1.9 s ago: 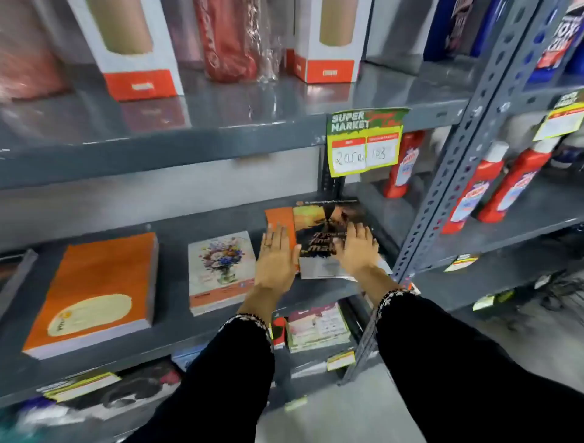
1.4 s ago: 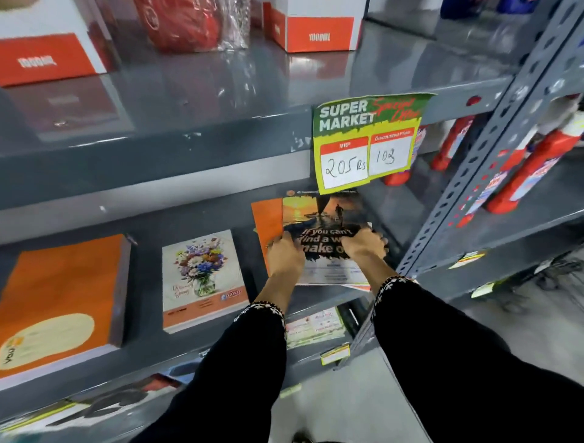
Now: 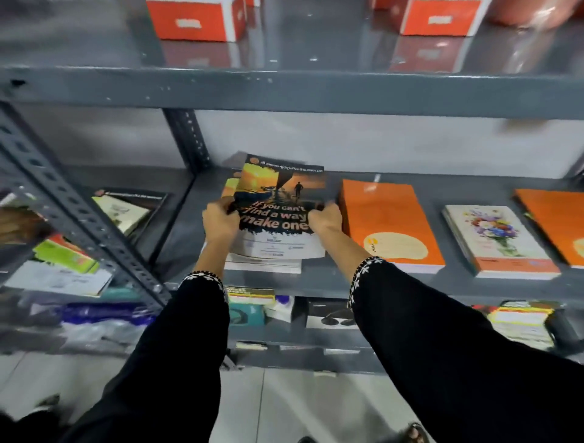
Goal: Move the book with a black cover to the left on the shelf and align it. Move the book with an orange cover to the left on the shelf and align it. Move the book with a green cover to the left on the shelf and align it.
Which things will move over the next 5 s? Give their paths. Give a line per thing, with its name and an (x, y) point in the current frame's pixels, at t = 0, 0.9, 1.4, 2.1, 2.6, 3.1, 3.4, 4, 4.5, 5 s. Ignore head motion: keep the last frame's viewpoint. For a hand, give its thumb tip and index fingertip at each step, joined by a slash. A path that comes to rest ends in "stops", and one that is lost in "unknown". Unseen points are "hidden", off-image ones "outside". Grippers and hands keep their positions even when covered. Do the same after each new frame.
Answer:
black book with sunset and quote cover: (276, 208) (227, 207) stops
orange book with oval label: (561, 224) (561, 224) outside outside (435, 205) (387, 219) (383, 220) stops
white book with flower bouquet cover: hidden outside outside outside outside outside outside outside outside (509, 236)
left hand: (230, 215)/(236, 202) (377, 208)/(372, 202) (567, 229)/(554, 228) (558, 232)/outside (400, 219)/(398, 207) (351, 231)/(350, 224) (429, 223)/(425, 211) outside (563, 234)/(551, 242) (488, 246)/(471, 240)
right hand: (316, 218)/(320, 209) (433, 202)/(428, 198) outside outside (486, 230)/(477, 230) (426, 238)/(432, 239) (511, 221)/(504, 228) outside outside (529, 248)/(528, 238)

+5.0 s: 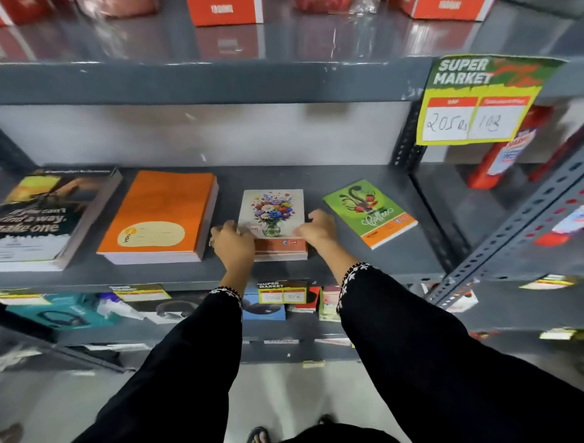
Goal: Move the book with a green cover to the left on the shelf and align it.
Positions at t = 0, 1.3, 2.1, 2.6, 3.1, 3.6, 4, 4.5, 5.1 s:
white book with flower bouquet cover: (272, 220) (259, 216) hidden hidden hidden hidden hidden hidden hidden
green Coffee book: (369, 212) (313, 201) (273, 215) (274, 215) (274, 217) (273, 216) (272, 217) (272, 217) (263, 220)
left hand: (242, 231)/(237, 227) (275, 214)/(280, 209) (232, 230)/(242, 228) (237, 226)/(235, 226) (235, 233)/(237, 225) (232, 249)/(243, 239) (234, 251)/(242, 244) (235, 251)/(241, 243) (169, 246)/(178, 224)
right hand: (295, 230)/(307, 221) (345, 224)/(345, 225) (289, 240)/(290, 241) (287, 243)/(296, 238) (291, 247)/(291, 230) (299, 248)/(299, 238) (299, 249)/(299, 246) (297, 254)/(301, 236) (228, 252)/(229, 225)

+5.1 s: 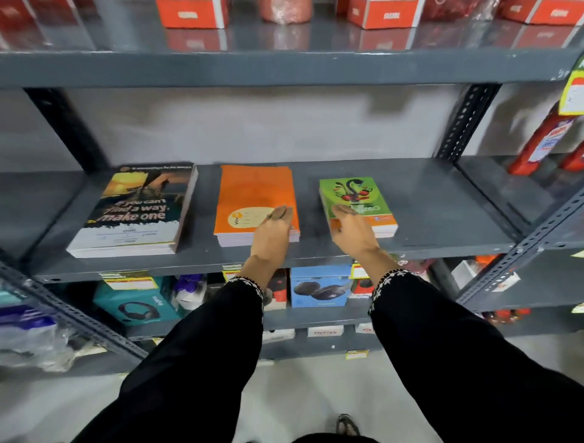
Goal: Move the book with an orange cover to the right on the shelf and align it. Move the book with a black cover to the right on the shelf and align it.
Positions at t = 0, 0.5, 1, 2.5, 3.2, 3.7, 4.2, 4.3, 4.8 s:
black book with sunset and quote cover: (137, 206) (137, 206) (137, 206) (137, 206) (137, 206) (137, 206) (149, 204) stops
left hand: (286, 223)/(289, 205) (212, 232)/(225, 223) (224, 232)/(227, 225) (221, 233)/(225, 226) (221, 231)/(225, 226) (210, 235)/(215, 225) (80, 247)/(83, 225) (68, 250)/(76, 238) (44, 248)/(76, 239)
right hand: (338, 227)/(333, 205) (294, 233)/(288, 218) (293, 232)/(292, 221) (290, 234)/(293, 217) (294, 234)/(294, 218) (293, 238)/(290, 209) (180, 245)/(183, 225) (173, 248)/(178, 233) (176, 245)/(175, 234)

